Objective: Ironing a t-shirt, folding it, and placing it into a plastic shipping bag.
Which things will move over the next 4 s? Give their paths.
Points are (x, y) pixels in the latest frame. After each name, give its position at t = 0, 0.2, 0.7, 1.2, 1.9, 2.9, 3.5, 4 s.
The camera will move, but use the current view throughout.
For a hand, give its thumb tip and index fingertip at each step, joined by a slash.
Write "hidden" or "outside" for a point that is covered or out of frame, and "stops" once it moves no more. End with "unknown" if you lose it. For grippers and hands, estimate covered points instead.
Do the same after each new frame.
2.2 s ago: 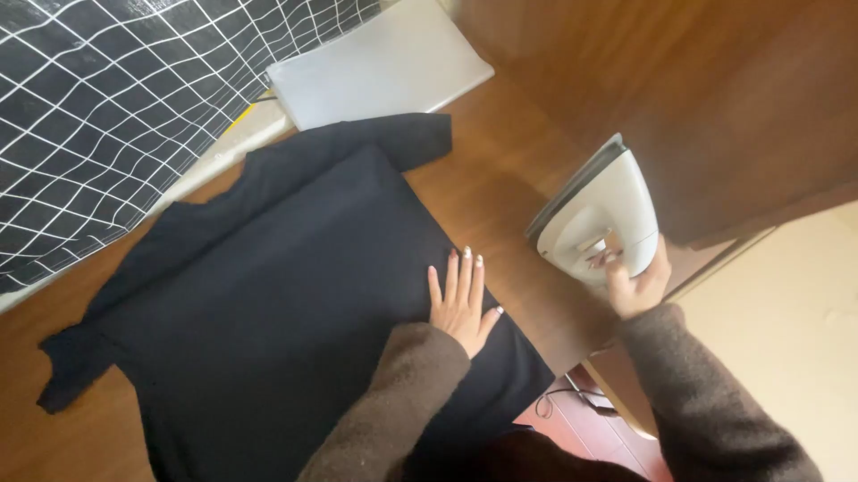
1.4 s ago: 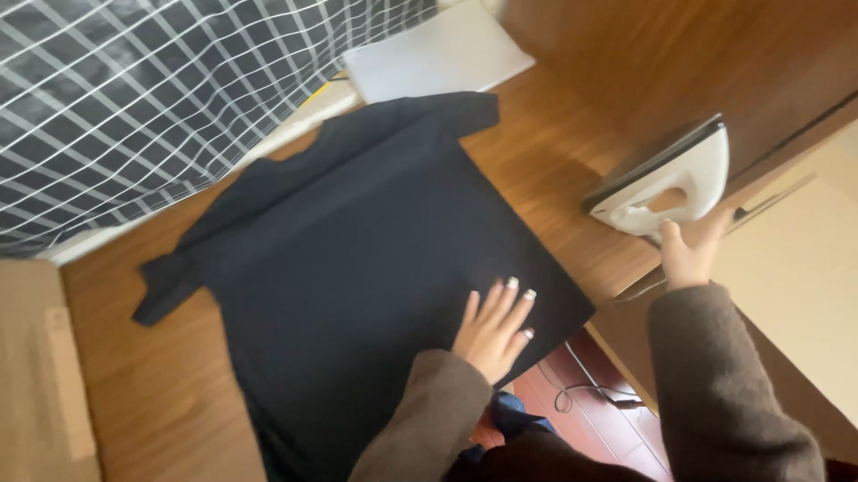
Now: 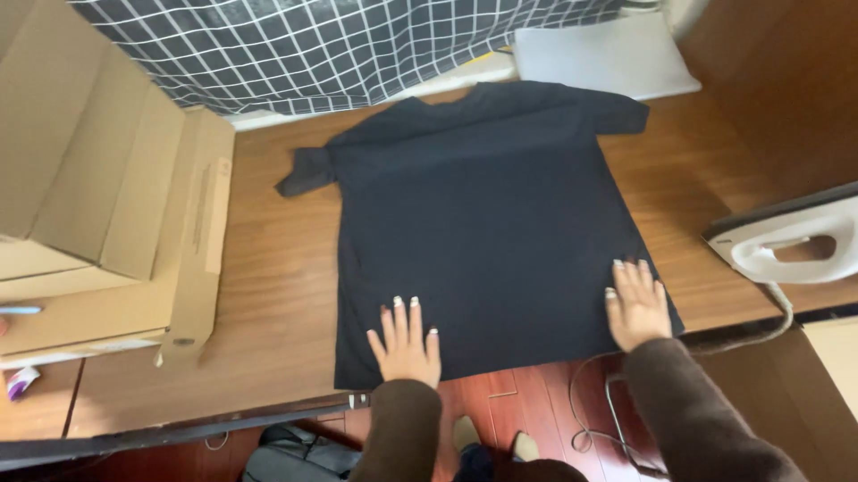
black t-shirt: (483, 228) (483, 228) (483, 228) (483, 228) (483, 228) (483, 228) (483, 231) (489, 245)
left hand: (434, 333)/(415, 302) (395, 345)/(368, 318) (492, 276)/(481, 248) (416, 313)/(403, 284) (481, 277)/(472, 246) (461, 237)/(453, 210) (389, 269)/(371, 243) (399, 333)/(377, 305)
right hand: (610, 294)/(617, 263) (625, 292)/(638, 264) (501, 298)/(489, 267) (602, 287)/(601, 255) (487, 274)/(474, 249) (495, 238)/(488, 212) (594, 232)/(595, 204) (619, 288)/(617, 256)

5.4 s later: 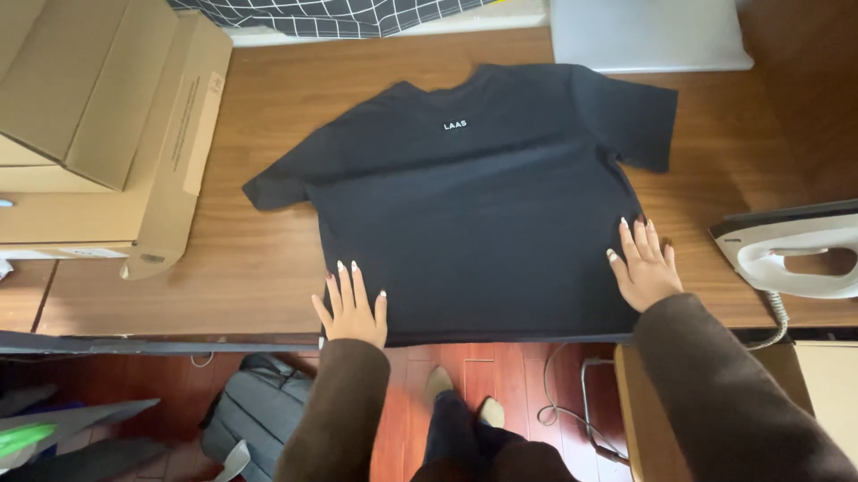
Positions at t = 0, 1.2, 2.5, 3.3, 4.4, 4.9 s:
black t-shirt: (472, 221) (473, 239) (477, 241) (475, 240) (475, 240) (469, 243)
left hand: (384, 297)/(357, 268) (387, 285)/(362, 256) (471, 242)/(463, 214) (445, 189)/(437, 155) (402, 124)/(388, 101) (270, 220)/(246, 233)
right hand: (609, 254)/(621, 224) (602, 240)/(605, 208) (470, 224)/(457, 201) (477, 177)/(464, 149) (521, 115)/(534, 89) (516, 113)/(530, 90)

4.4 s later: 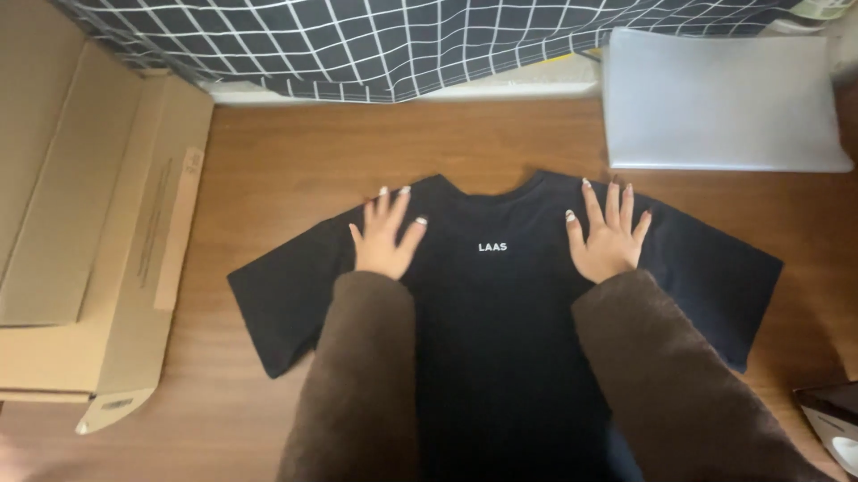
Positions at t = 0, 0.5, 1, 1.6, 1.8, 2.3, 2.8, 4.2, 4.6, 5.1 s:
black t-shirt: (499, 341) (491, 332) (491, 335) (504, 336) (504, 336) (505, 327) (502, 328) (485, 355) stops
left hand: (423, 224)/(406, 191) (263, 323)/(234, 338) (266, 300)/(265, 293) (303, 229)/(309, 217) (321, 197)/(342, 191) (350, 212)/(353, 211) (361, 214)/(341, 173) (351, 358)/(308, 300) (329, 351)/(287, 299) (328, 318)/(306, 281)
right hand: (569, 216)/(586, 184) (563, 215)/(580, 184) (566, 216)/(584, 185) (509, 218)/(508, 212) (437, 248)/(434, 220) (447, 264)/(456, 261) (456, 269)/(470, 263) (377, 343)/(364, 321) (376, 386)/(355, 343) (377, 398)/(363, 363)

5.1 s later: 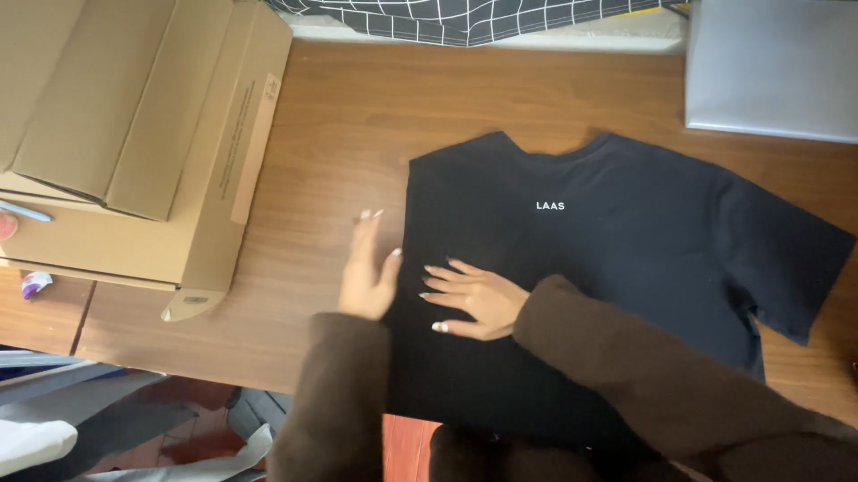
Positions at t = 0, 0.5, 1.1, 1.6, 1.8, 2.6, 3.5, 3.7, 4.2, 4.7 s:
black t-shirt: (563, 295) (563, 295) (563, 295) (563, 295) (529, 285) (542, 259) (498, 260) stops
left hand: (397, 252)/(380, 214) (472, 236)/(456, 199) (423, 204)/(410, 165) (410, 239)/(397, 200) (407, 236)/(394, 198) (578, 193)/(585, 177) (550, 193)/(541, 194) (555, 186)/(542, 185) (569, 212)/(568, 174) (565, 209)/(554, 173)
right hand: (439, 330)/(425, 298) (622, 266)/(623, 233) (588, 229)/(598, 192) (802, 245)/(800, 233) (769, 251)/(776, 243) (672, 218)/(669, 197) (632, 143)/(630, 135) (639, 142)/(635, 135) (581, 201)/(577, 168) (569, 201)/(577, 154)

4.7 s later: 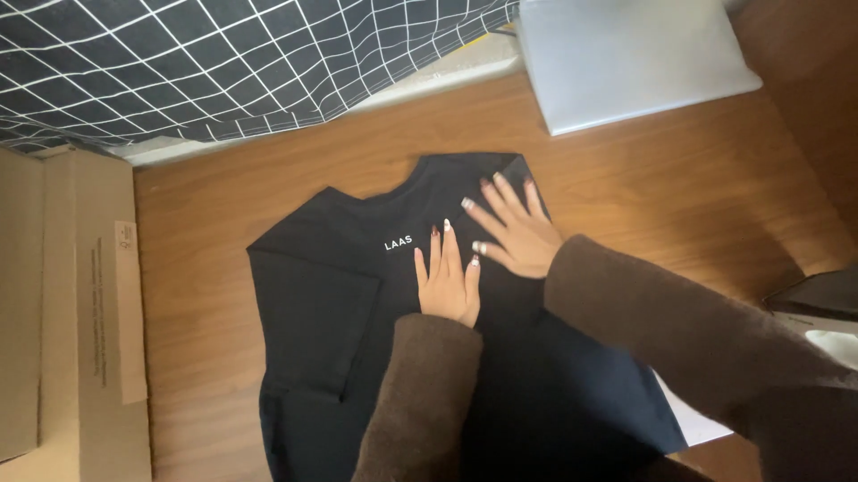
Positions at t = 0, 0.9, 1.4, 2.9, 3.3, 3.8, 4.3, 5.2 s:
black t-shirt: (432, 332) (446, 322) (443, 326) (470, 368) (465, 360) (469, 369) (460, 372) (460, 372)
left hand: (475, 260)/(451, 228) (277, 253)/(250, 241) (265, 251)/(256, 249) (267, 420)/(287, 430) (304, 391)/(299, 398) (275, 411)/(260, 409) (421, 321)/(405, 287) (410, 354)/(398, 317)
right hand: (476, 248)/(466, 202) (560, 180)/(559, 173) (524, 170)/(541, 163) (630, 301)/(624, 299) (588, 313)/(594, 309) (613, 281)/(620, 281) (430, 318)/(413, 291) (482, 324)/(468, 297)

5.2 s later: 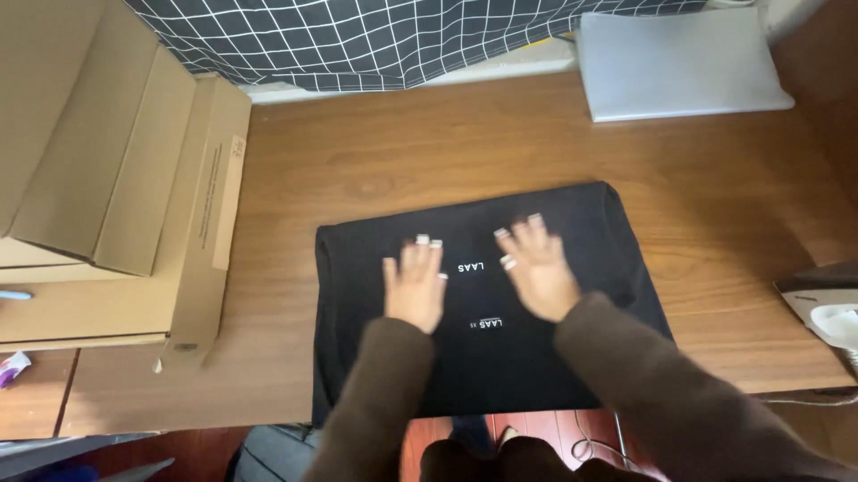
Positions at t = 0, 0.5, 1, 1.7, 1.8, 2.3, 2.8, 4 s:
black t-shirt: (480, 308) (480, 308) (480, 299) (471, 251) (472, 252) (469, 235) (466, 224) (472, 281)
left hand: (442, 278)/(438, 243) (416, 309)/(407, 276) (391, 290)/(378, 259) (385, 222)/(369, 190) (371, 204)/(362, 195) (329, 148)/(312, 146) (321, 136)/(307, 132) (319, 308)/(314, 324)
right hand: (509, 259)/(500, 234) (549, 275)/(542, 247) (559, 249)/(556, 219) (535, 180)/(534, 151) (548, 163)/(541, 157) (559, 99)/(574, 98) (560, 90)/(582, 84) (640, 260)/(634, 263)

